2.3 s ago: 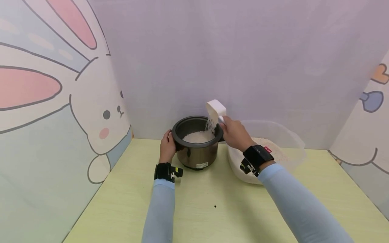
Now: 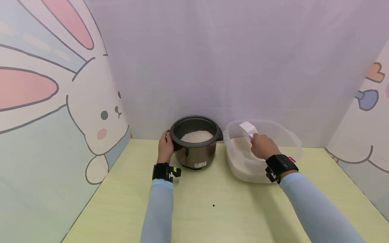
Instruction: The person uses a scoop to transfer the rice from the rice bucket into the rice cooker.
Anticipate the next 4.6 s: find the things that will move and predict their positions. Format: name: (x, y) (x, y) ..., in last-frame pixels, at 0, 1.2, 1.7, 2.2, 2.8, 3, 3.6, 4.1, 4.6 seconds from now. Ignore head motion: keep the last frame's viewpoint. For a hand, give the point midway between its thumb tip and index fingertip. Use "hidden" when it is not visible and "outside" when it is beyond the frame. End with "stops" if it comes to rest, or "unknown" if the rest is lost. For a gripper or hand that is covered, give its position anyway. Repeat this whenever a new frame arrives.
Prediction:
white plastic rice scoop: (249, 130) (247, 145) (245, 147) (243, 149) (243, 149) (242, 149) (241, 148) (241, 145) (241, 139)
right hand: (254, 143) (255, 154) unknown

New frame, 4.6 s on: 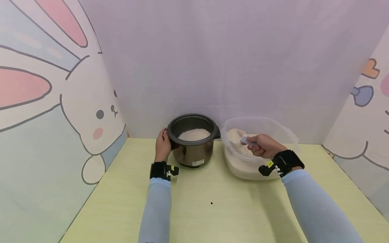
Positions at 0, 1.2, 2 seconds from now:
white plastic rice scoop: (238, 137) (243, 120) (218, 114)
right hand: (247, 140) (250, 124) (225, 123)

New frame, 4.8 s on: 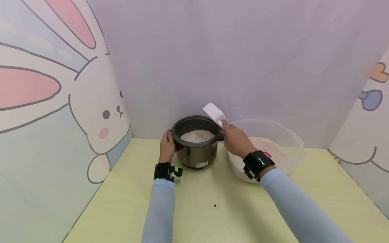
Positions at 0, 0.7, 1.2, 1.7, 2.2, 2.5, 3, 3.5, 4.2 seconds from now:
white plastic rice scoop: (215, 113) (255, 120) (272, 138) (268, 144) (265, 147) (263, 148) (258, 149) (253, 154) (249, 154)
right hand: (225, 127) (262, 133) (277, 152) (276, 155) (273, 157) (271, 156) (268, 156) (263, 160) (259, 158)

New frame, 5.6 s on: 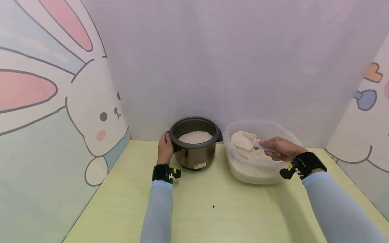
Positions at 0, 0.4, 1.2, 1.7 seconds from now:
white plastic rice scoop: (246, 142) (249, 138) (233, 120) (218, 115)
right hand: (261, 146) (261, 141) (243, 124) (228, 125)

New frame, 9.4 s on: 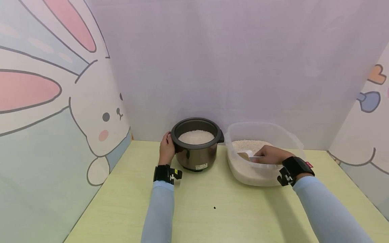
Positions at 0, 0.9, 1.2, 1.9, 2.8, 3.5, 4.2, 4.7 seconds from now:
white plastic rice scoop: (247, 156) (247, 155) (246, 153) (245, 150) (247, 139) (250, 128) (232, 120) (222, 118)
right hand: (256, 162) (255, 156) (257, 154) (257, 151) (260, 143) (259, 133) (241, 128) (234, 128)

